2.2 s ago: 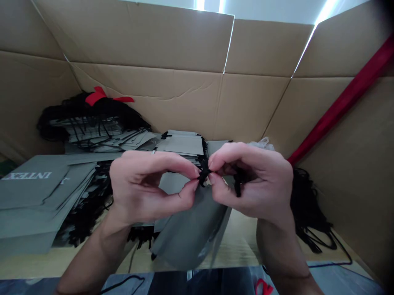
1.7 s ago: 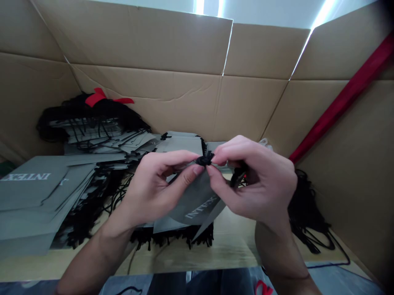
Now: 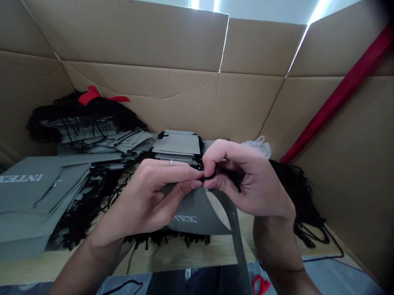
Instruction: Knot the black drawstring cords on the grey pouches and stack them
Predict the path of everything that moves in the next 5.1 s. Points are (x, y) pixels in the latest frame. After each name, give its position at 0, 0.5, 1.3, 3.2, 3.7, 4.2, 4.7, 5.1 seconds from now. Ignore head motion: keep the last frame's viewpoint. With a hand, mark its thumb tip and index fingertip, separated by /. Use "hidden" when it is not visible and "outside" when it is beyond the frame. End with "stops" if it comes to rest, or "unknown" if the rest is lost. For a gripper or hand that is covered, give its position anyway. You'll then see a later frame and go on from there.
grey INTEX drawstring pouch: (192, 213) (191, 209) (182, 229) (191, 240) (200, 231) (193, 235) (200, 228) (201, 228)
grey INTEX drawstring pouch: (238, 238) (241, 238) (239, 233) (248, 232) (246, 227) (252, 232) (240, 220) (244, 219)
left hand: (199, 181)/(204, 191) (199, 187)/(201, 197) (197, 178)/(195, 186) (194, 180)/(184, 195) (198, 180)/(196, 194) stops
right hand: (199, 192)/(208, 179) (199, 190)/(209, 182) (201, 181)/(206, 168) (203, 184)/(203, 160) (199, 172)/(210, 171) (196, 199)/(205, 185) (201, 176)/(206, 176) (201, 176)/(207, 174)

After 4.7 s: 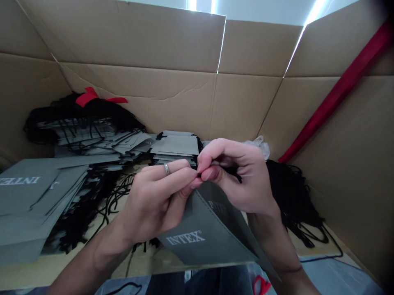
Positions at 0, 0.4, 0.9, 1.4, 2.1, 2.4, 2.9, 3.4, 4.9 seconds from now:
grey INTEX drawstring pouch: (197, 229) (198, 230) (203, 217) (203, 217) (209, 227) (210, 223) (193, 227) (193, 202) (155, 224)
grey INTEX drawstring pouch: (237, 221) (240, 220) (237, 214) (236, 212) (240, 206) (241, 205) (257, 213) (252, 210) (248, 244)
left hand: (195, 179)/(192, 195) (195, 179)/(192, 195) (198, 174)/(205, 169) (203, 176)/(206, 170) (208, 177)/(206, 186) (202, 181)/(203, 182) (195, 164)/(198, 170) (194, 170)/(195, 163) (181, 213)/(177, 200)
right hand: (198, 177)/(203, 177) (198, 177)/(204, 175) (195, 180)/(205, 172) (203, 170)/(209, 171) (211, 161)/(214, 168) (215, 154)/(218, 162) (211, 162)/(208, 154) (213, 146)/(216, 147) (198, 188)/(204, 187)

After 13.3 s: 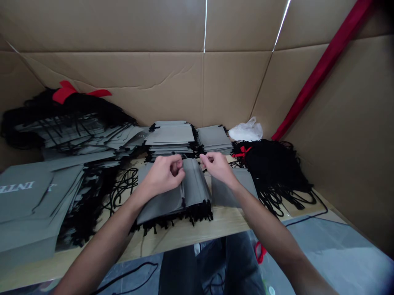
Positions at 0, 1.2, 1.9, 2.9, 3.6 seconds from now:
left hand: (183, 172)/(179, 172) (191, 171)/(182, 173) (181, 174)/(183, 169) (179, 172)/(176, 155) (182, 174)/(173, 171)
right hand: (197, 158)/(201, 163) (194, 171)/(190, 171) (198, 165)/(201, 171) (195, 172)/(193, 172) (193, 178)/(187, 176)

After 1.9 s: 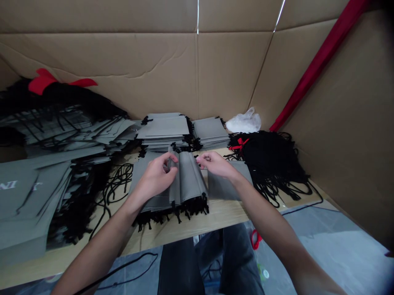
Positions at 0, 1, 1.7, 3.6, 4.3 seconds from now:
left hand: (175, 169)/(177, 163) (173, 167)/(169, 149) (176, 168)/(166, 166) (172, 172)/(170, 171) (174, 168)/(167, 171)
right hand: (193, 159)/(197, 165) (189, 166)/(187, 166) (188, 172)/(181, 171) (193, 176)/(181, 180) (194, 186)/(175, 187)

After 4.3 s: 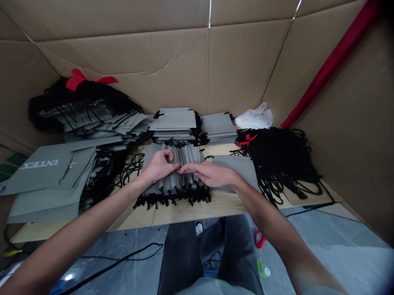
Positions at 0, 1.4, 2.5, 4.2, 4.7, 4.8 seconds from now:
stack of grey drawstring pouches: (175, 172) (175, 172) (175, 172) (163, 173) (158, 165) (155, 156)
left hand: (180, 159)/(174, 162) (177, 165)/(176, 151) (175, 162)/(169, 157) (164, 168)/(167, 170) (146, 161)/(142, 153) (134, 156)/(122, 143)
right hand: (197, 175)/(180, 174) (198, 160)/(194, 163) (194, 166)/(192, 170) (173, 161)/(179, 160) (173, 166)/(175, 150) (175, 164)/(180, 143)

